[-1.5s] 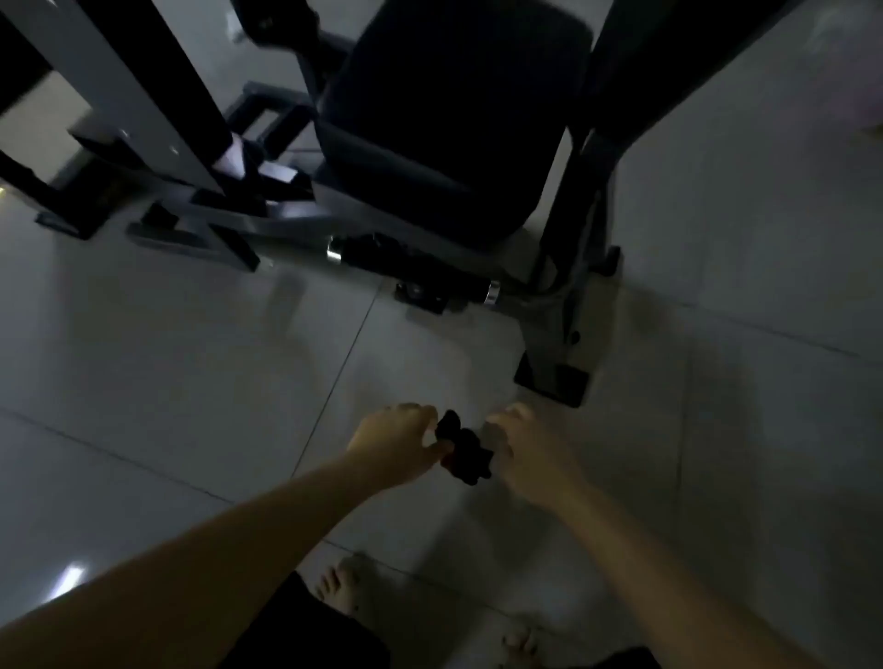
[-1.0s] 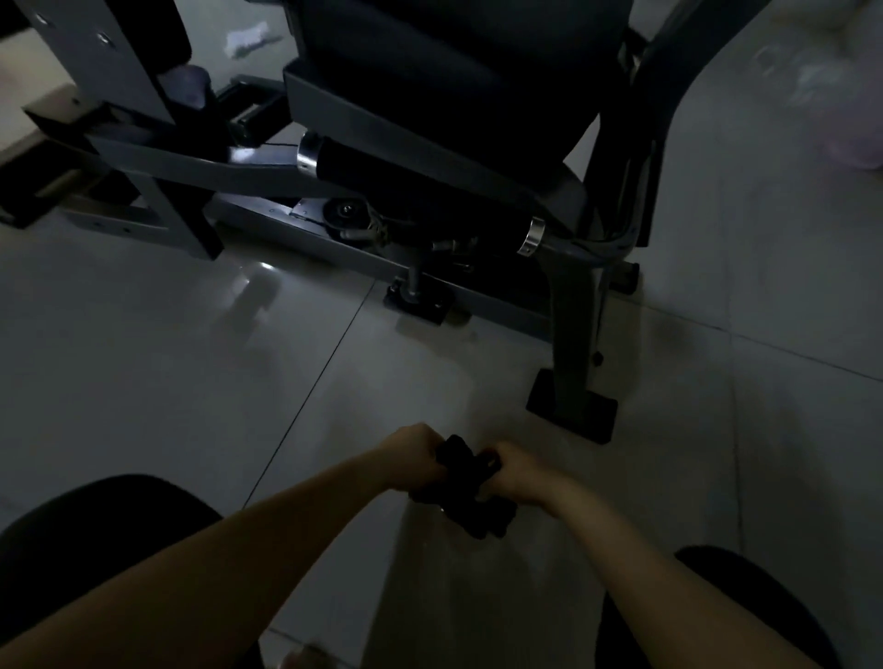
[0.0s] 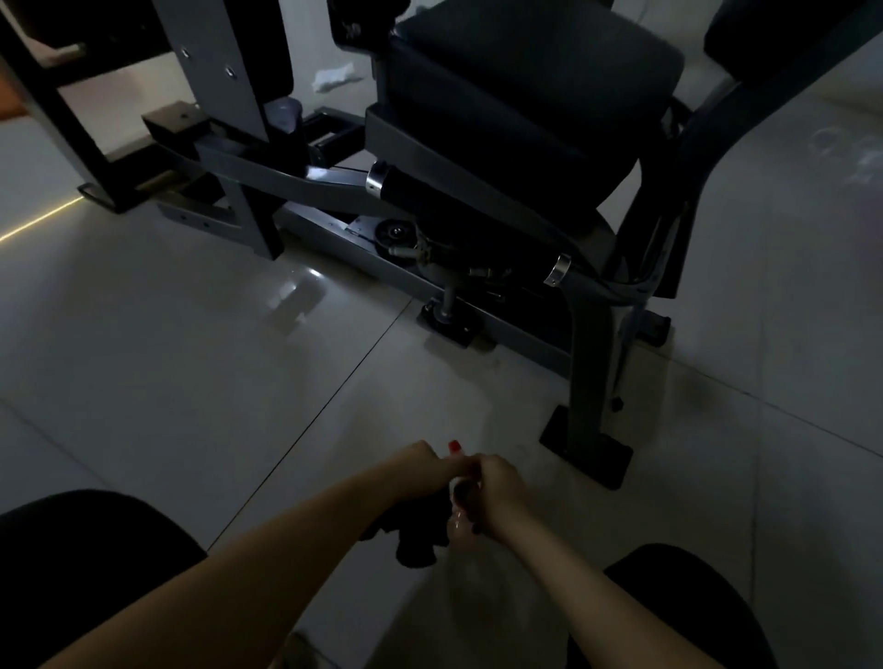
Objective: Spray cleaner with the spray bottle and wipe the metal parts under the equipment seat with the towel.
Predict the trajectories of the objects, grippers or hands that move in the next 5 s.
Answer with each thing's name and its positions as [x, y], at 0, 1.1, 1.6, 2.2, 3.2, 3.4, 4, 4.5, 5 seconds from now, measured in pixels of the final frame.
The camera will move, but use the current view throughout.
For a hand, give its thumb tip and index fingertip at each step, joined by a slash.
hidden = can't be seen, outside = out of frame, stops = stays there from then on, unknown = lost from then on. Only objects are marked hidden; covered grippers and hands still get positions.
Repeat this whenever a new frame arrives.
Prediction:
dark towel: [417, 527] [310, 358] [345, 344] [461, 332] [473, 328] [474, 326] [465, 332] [443, 331] [399, 319]
clear pink spray bottle with red and white trigger: [461, 508] [415, 391] [483, 410] [569, 450] [757, 374] [755, 360] [645, 463] [651, 437] [673, 291]
left hand: [478, 458]/[442, 493] [307, 305]/[316, 323] [350, 296]/[353, 284] [496, 239]/[483, 269] [514, 241]/[493, 264] [515, 240]/[496, 261] [513, 240]/[490, 265] [485, 267]/[477, 276] [395, 273]/[415, 257]
right hand: [458, 477]/[455, 481] [389, 346]/[397, 339] [454, 351]/[461, 365] [551, 378]/[547, 396] [738, 286]/[729, 277] [741, 275]/[743, 253] [673, 407]/[664, 378] [632, 355]/[613, 349] [592, 232]/[581, 236]

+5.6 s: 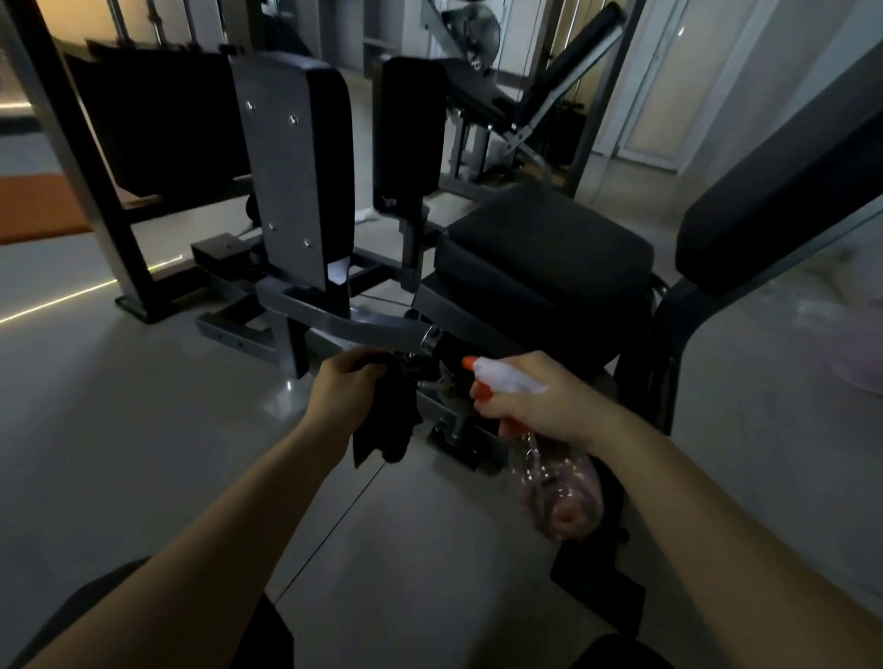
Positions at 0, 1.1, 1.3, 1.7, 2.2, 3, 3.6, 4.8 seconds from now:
dark towel: [388, 414] [396, 488] [405, 499] [408, 477] [393, 340] [446, 358] [443, 362] [454, 356]
clear pink spray bottle with red and white trigger: [542, 455] [438, 602] [419, 600] stops
left hand: [375, 370]/[396, 360] [399, 452]/[402, 442] [412, 457]/[410, 451] [407, 437]/[410, 438] [405, 305]/[401, 310] [453, 323]/[439, 347] [459, 323]/[446, 348] [449, 315]/[457, 324]
right hand: [481, 405]/[480, 398] [426, 570]/[441, 570] [422, 584]/[426, 584] [428, 594]/[439, 560] [465, 369]/[478, 356] [479, 360]/[475, 354] [484, 360]/[483, 359] [485, 362]/[487, 359]

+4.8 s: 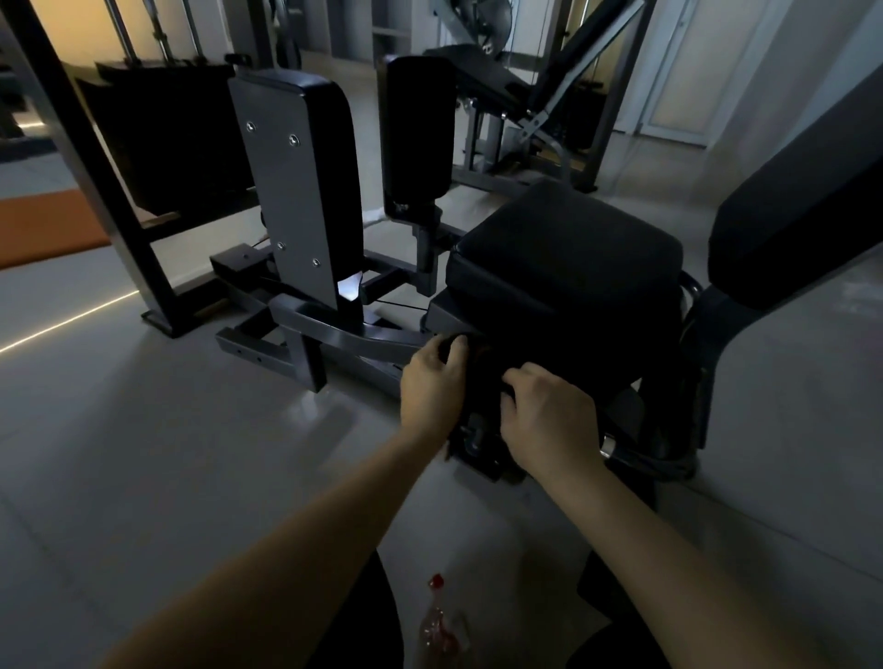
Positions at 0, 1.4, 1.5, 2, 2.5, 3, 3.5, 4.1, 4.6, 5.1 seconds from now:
dark towel: [469, 379] [448, 386] [454, 388] [463, 383] [472, 380] [462, 380] [452, 385] [471, 378] [418, 395] [490, 324]
left hand: [463, 337]/[472, 345] [470, 348]/[460, 367] [469, 345]/[454, 364] [467, 340]/[464, 357] [456, 361]/[460, 346] [458, 337]/[461, 361] [465, 346]/[460, 367] [462, 352]/[466, 348] [418, 345]/[425, 374] [488, 333]/[486, 283]
right hand: [502, 388]/[503, 383] [494, 386]/[501, 376] [495, 386]/[501, 377] [506, 390]/[503, 379] [497, 384]/[498, 373] [500, 384]/[502, 374] [501, 389]/[502, 377] [501, 390]/[502, 381] [497, 395]/[504, 369] [516, 335]/[516, 314]

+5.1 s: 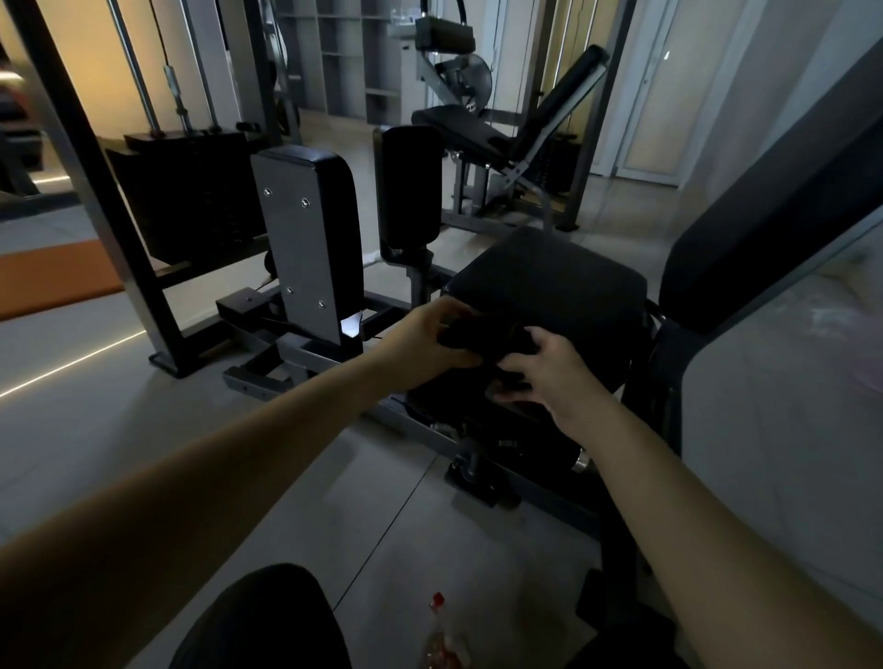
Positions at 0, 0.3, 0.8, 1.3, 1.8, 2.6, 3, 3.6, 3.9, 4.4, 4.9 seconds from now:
dark towel: [476, 352] [502, 396] [452, 430] [458, 409] [460, 411] [472, 419] [467, 446] [458, 441] [471, 415] [461, 409] [438, 364]
left hand: [474, 359]/[472, 318] [459, 433]/[452, 389] [433, 416]/[440, 425] [431, 357]/[435, 379] [444, 370]/[446, 380] [452, 364]/[452, 381] [448, 357]/[449, 372] [447, 357]/[445, 379] [448, 356]/[446, 378] [442, 354]/[446, 379] [402, 375]/[417, 390]
right hand: [498, 361]/[497, 343] [561, 344]/[548, 333] [464, 432]/[476, 388] [473, 418]/[479, 398] [477, 423]/[481, 401] [491, 448]/[489, 388] [451, 431]/[455, 418] [445, 428]/[458, 412] [496, 434]/[495, 397] [460, 424]/[473, 394] [448, 358]/[458, 353]

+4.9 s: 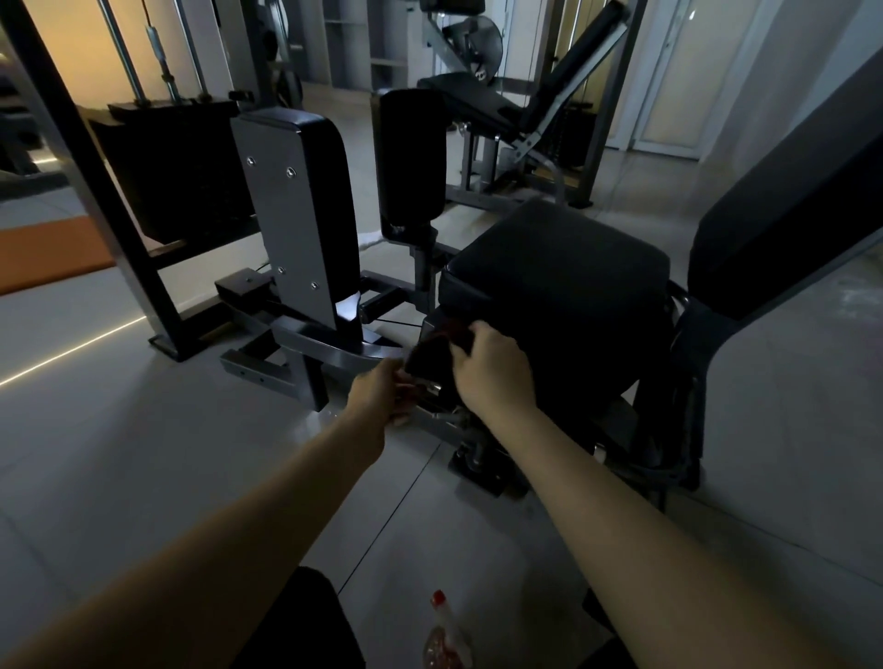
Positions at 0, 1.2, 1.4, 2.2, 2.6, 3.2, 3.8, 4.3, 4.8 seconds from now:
dark towel: [437, 352] [465, 397] [488, 422] [510, 475] [517, 428] [512, 433] [519, 469] [511, 428] [496, 431]
left hand: [398, 363]/[414, 380] [442, 353]/[440, 374] [439, 355]/[440, 378] [518, 434]/[541, 403] [510, 397]/[515, 397] [484, 421]/[492, 402] [481, 422]/[494, 397] [486, 421]/[494, 391] [514, 484]/[522, 477]
right hand: [448, 346]/[459, 339] [477, 421]/[488, 395] [518, 433]/[520, 397] [509, 492]/[524, 411] [516, 452]/[531, 412] [520, 441]/[537, 427] [539, 475]/[543, 410] [518, 434]/[527, 397] [504, 437]/[505, 385]

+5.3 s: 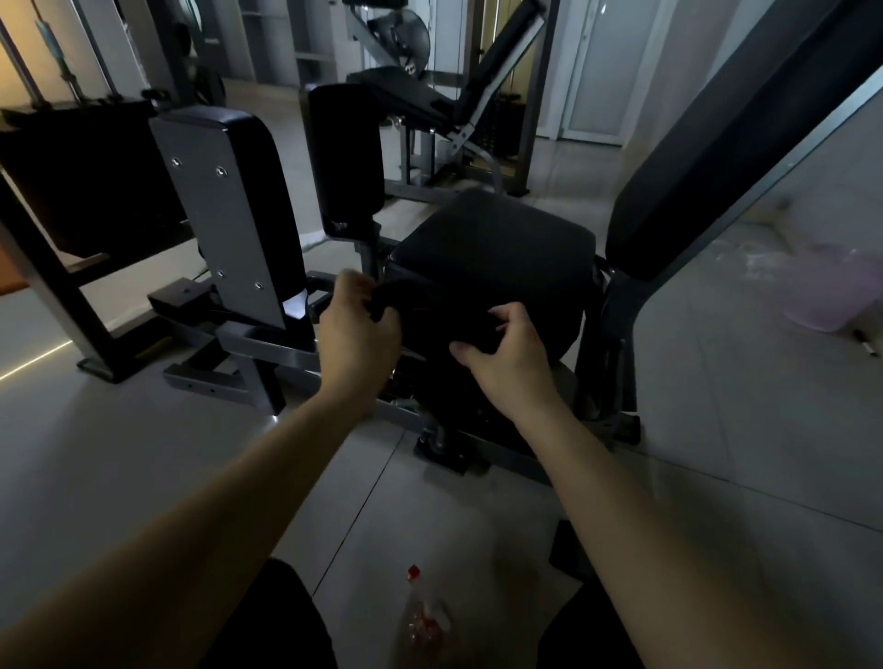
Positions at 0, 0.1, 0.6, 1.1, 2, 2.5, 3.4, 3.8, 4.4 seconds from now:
dark towel: [435, 338] [447, 349] [403, 367] [496, 378] [421, 399] [405, 398] [427, 415] [489, 446] [551, 405]
left hand: [382, 309]/[379, 295] [415, 319]/[425, 305] [393, 349]/[403, 364] [393, 350]/[406, 367] [395, 347]/[400, 367] [389, 355]/[402, 369] [392, 349]/[401, 367] [393, 351]/[399, 374] [389, 355]/[405, 366]
right hand: [453, 340]/[479, 316] [477, 347]/[485, 324] [415, 349]/[410, 332] [501, 375]/[498, 367] [433, 382]/[421, 376] [409, 388]/[398, 380] [425, 401]/[416, 397] [494, 420]/[489, 411] [532, 423]/[543, 398]

